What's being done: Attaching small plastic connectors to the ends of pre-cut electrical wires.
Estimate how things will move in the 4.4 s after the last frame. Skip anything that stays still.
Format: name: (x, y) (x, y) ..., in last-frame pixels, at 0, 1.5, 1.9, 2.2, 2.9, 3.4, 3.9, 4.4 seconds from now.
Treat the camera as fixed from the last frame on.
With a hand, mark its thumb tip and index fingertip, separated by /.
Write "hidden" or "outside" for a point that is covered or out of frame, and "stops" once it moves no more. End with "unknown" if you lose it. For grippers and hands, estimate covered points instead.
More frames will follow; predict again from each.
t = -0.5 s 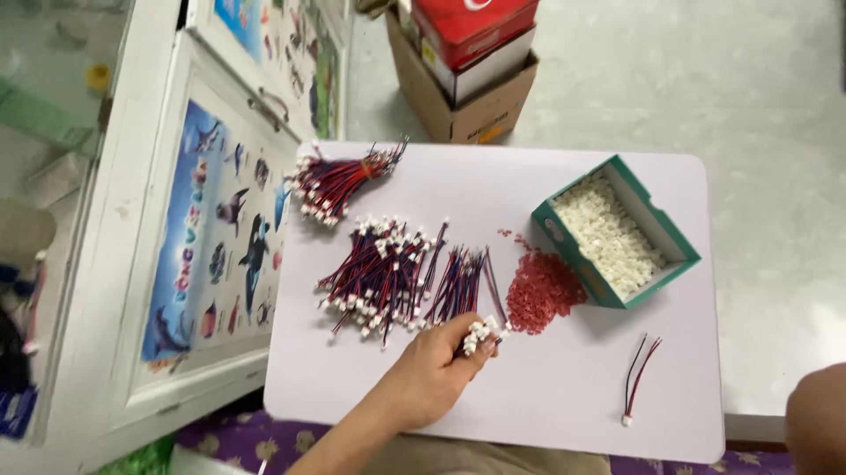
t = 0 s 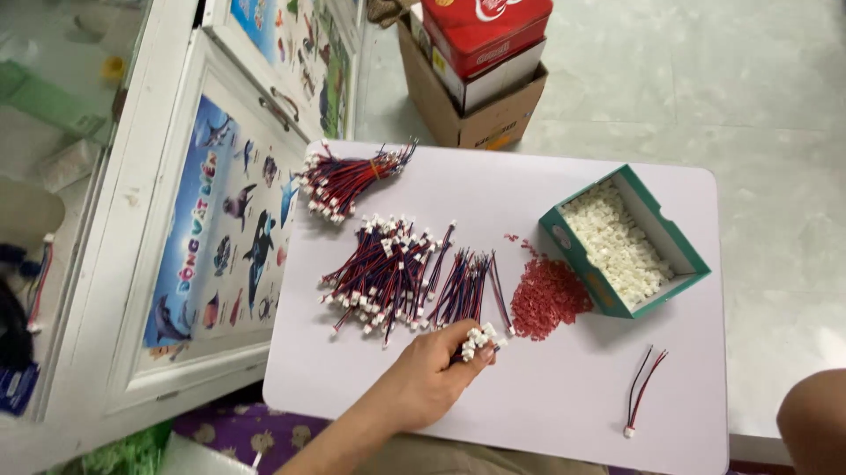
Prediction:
bunch of red and blue wires with white connectors: (473, 344) (444, 305) (443, 308) (456, 314) (466, 324) (469, 330) stops
single red and blue wire lead: (498, 290) (479, 298) (481, 320) (475, 358) (490, 338) (484, 356) (479, 364) (473, 366)
left hand: (487, 351)/(477, 359) (475, 319)/(470, 329) (475, 316)/(471, 323) (483, 324)/(481, 329) (485, 339)/(480, 347) (488, 346)/(482, 357) (485, 351)/(483, 359) (482, 354)/(478, 362)

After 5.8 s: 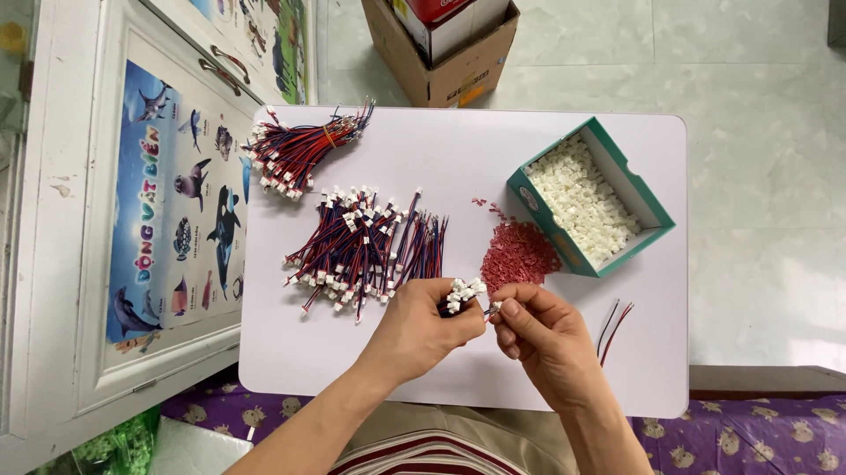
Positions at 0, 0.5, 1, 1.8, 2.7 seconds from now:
bunch of red and blue wires with white connectors: (460, 296) (460, 297) (446, 293) (430, 267) (411, 312)
single red and blue wire lead: (484, 315) (474, 321) (473, 311) (454, 299) hidden
small white plastic connector: (496, 306) (486, 302) (485, 302) (475, 286) hidden
left hand: (479, 315)/(469, 326) (478, 307)/(469, 317) (466, 300)/(456, 303) (457, 286)/(447, 294) (432, 319)/(429, 330)
right hand: (511, 301)/(497, 296) (499, 303)/(486, 300) (496, 300)/(486, 294) (491, 287)/(480, 281) (461, 307)/(466, 311)

